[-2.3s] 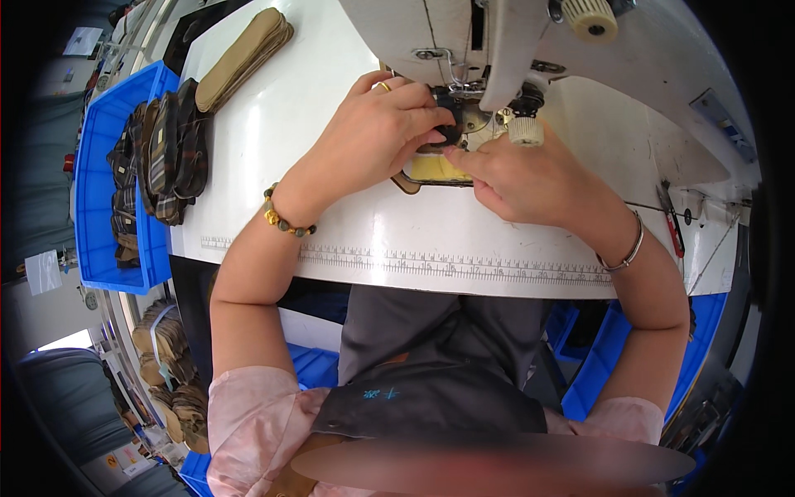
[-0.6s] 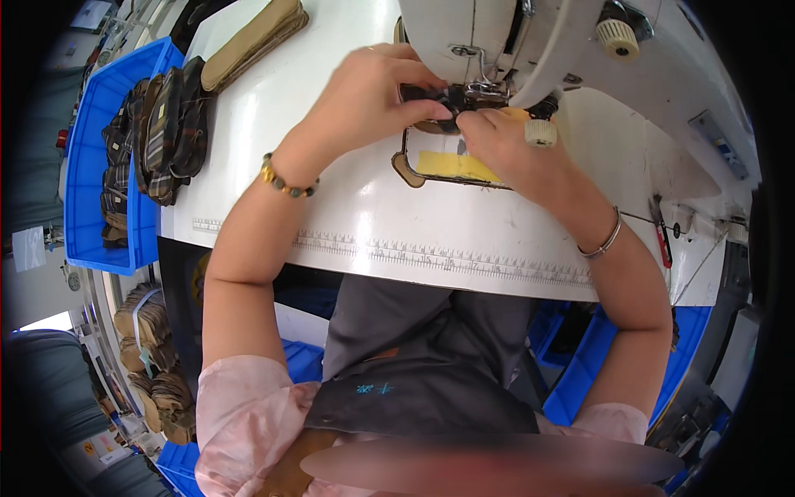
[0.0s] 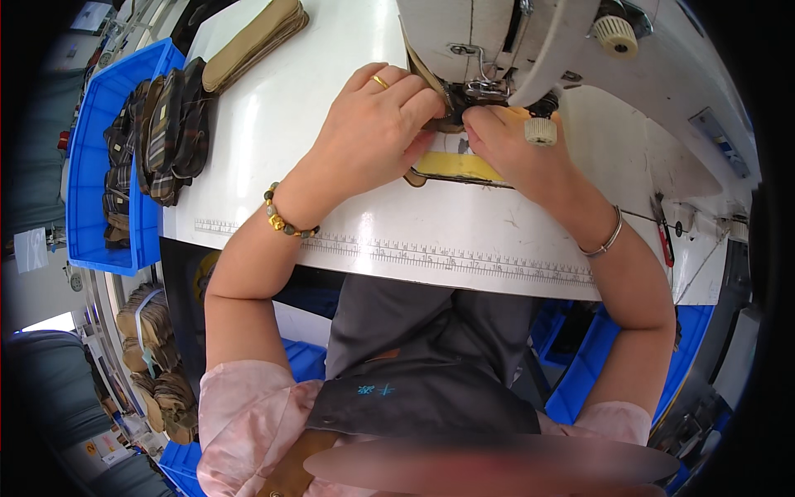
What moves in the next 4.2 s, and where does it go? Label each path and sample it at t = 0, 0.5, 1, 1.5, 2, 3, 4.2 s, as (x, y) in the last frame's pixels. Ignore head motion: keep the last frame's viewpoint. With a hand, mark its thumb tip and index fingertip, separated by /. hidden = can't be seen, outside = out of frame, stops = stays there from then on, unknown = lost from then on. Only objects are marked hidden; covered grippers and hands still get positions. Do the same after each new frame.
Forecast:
plaid zippered pouch with tan lining: (437, 97) (436, 94) (433, 91) (433, 93) (434, 93) (433, 94) (433, 79)
left hand: (420, 132)/(437, 109) (420, 126)/(427, 124) (418, 131)/(431, 125) (410, 130)/(425, 128) (405, 126)/(427, 124) stops
right hand: (477, 129)/(481, 127) (475, 131)/(476, 128) (475, 138)/(471, 128) (478, 138)/(473, 130) (481, 137)/(477, 131) (488, 146)/(477, 132) (485, 136)/(486, 141)

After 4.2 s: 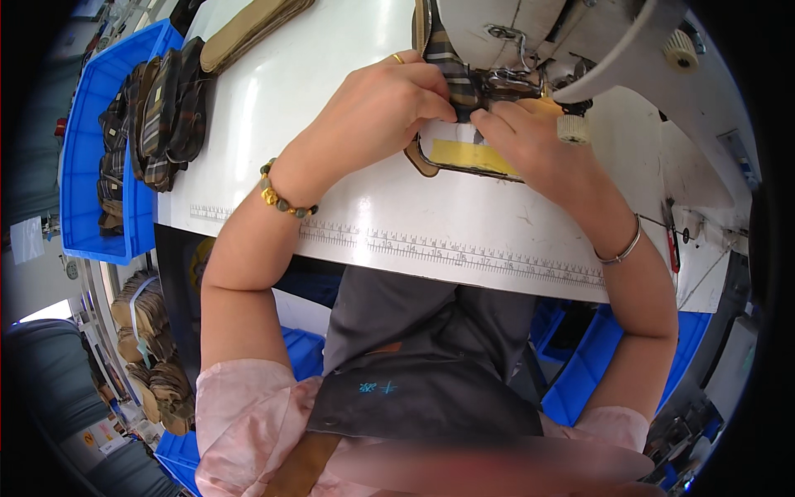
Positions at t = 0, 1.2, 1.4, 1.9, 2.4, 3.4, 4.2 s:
plaid zippered pouch with tan lining: (447, 65) (444, 72) (456, 81) (458, 86) (455, 95) (427, 83) (425, 78)
left hand: (418, 111)/(444, 114) (434, 116)/(451, 110) (442, 109)/(460, 95) (446, 110)/(460, 95) (450, 102)/(456, 89) (450, 102)/(457, 86) (451, 95)/(459, 75)
right hand: (499, 127)/(500, 132) (499, 158)/(482, 124) (493, 162)/(478, 123) (487, 170)/(478, 124) (485, 164)/(486, 145) (498, 157)/(502, 152) (492, 150)/(494, 150)

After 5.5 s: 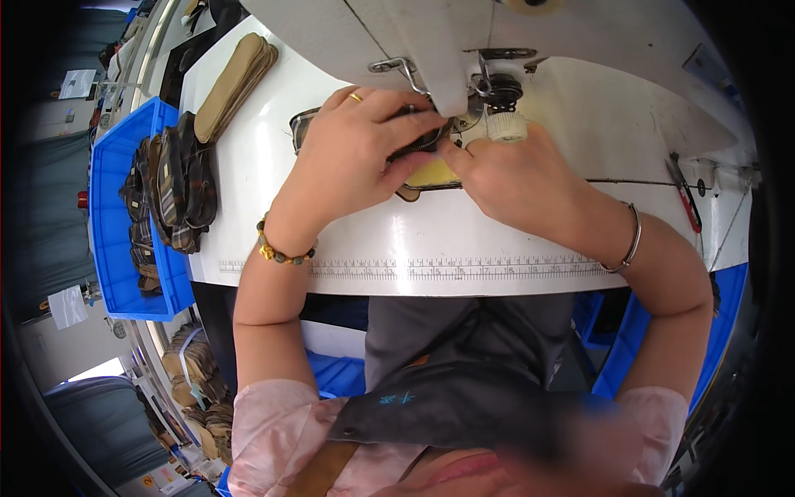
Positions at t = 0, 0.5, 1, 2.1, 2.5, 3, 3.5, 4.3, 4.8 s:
plaid zippered pouch with tan lining: (373, 130) (368, 128) (369, 128) (373, 140) (379, 155) (382, 170) (397, 167) stops
left hand: (424, 153)/(431, 122) (404, 136)/(431, 125) (408, 137)/(434, 121) (368, 102)/(368, 98) (374, 111)/(391, 113) (424, 132)/(431, 122) (415, 146)/(434, 130) (410, 135)/(436, 111) (412, 136)/(432, 120)
right hand: (467, 167)/(465, 157) (463, 166)/(469, 161) (471, 161)/(472, 154) (459, 141)/(437, 119) (457, 175)/(456, 162) (457, 150)/(458, 146) (469, 180)/(472, 174) (464, 174)/(465, 166) (462, 173)/(462, 165)

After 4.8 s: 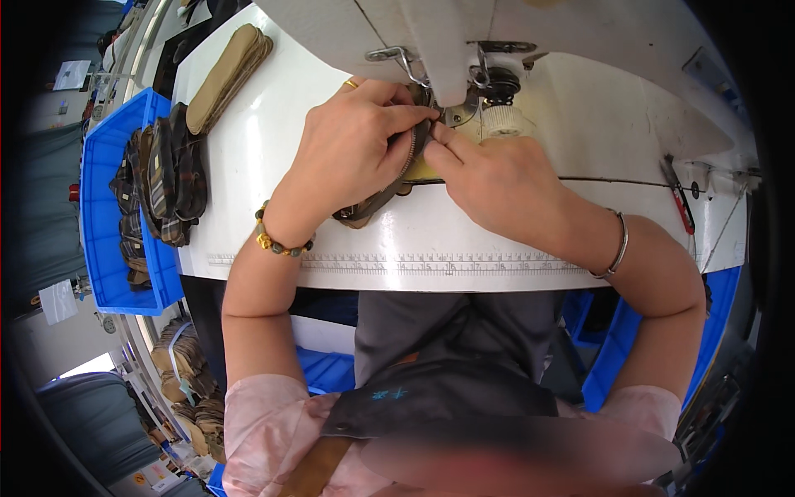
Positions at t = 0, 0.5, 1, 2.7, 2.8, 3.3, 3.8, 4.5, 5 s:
plaid zippered pouch with tan lining: (391, 159) (391, 169) (400, 174) (408, 185) (409, 180) (419, 177) (418, 158) (415, 149) (412, 132)
left hand: (405, 131)/(425, 115) (409, 134)/(428, 116) (418, 126)/(427, 110) (398, 145)/(419, 123) (408, 162)/(433, 143) (420, 159)/(434, 146) (414, 190)/(435, 173) (421, 167)/(440, 153) (424, 162)/(432, 147)
right hand: (453, 169)/(454, 160) (454, 167)/(453, 154) (459, 161)/(459, 152) (456, 210)/(451, 188) (457, 214)/(455, 195) (467, 211)/(463, 189) (468, 235)/(472, 219) (470, 222)/(461, 189) (472, 205)/(467, 180)

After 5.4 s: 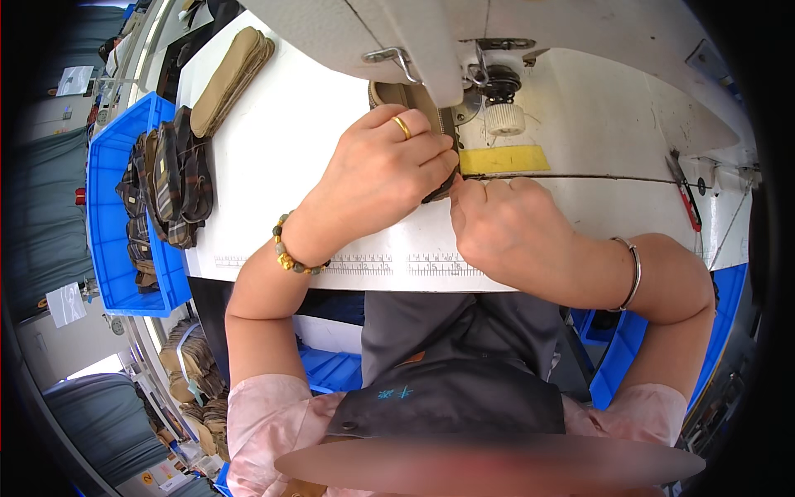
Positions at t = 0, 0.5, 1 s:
plaid zippered pouch with tan lining: (416, 128) (421, 113) (403, 100)
left hand: (430, 170)/(447, 153) (426, 141)/(438, 127) (428, 148)/(435, 119)
right hand: (484, 222)/(485, 211) (477, 188)/(480, 181) (467, 172)/(474, 171)

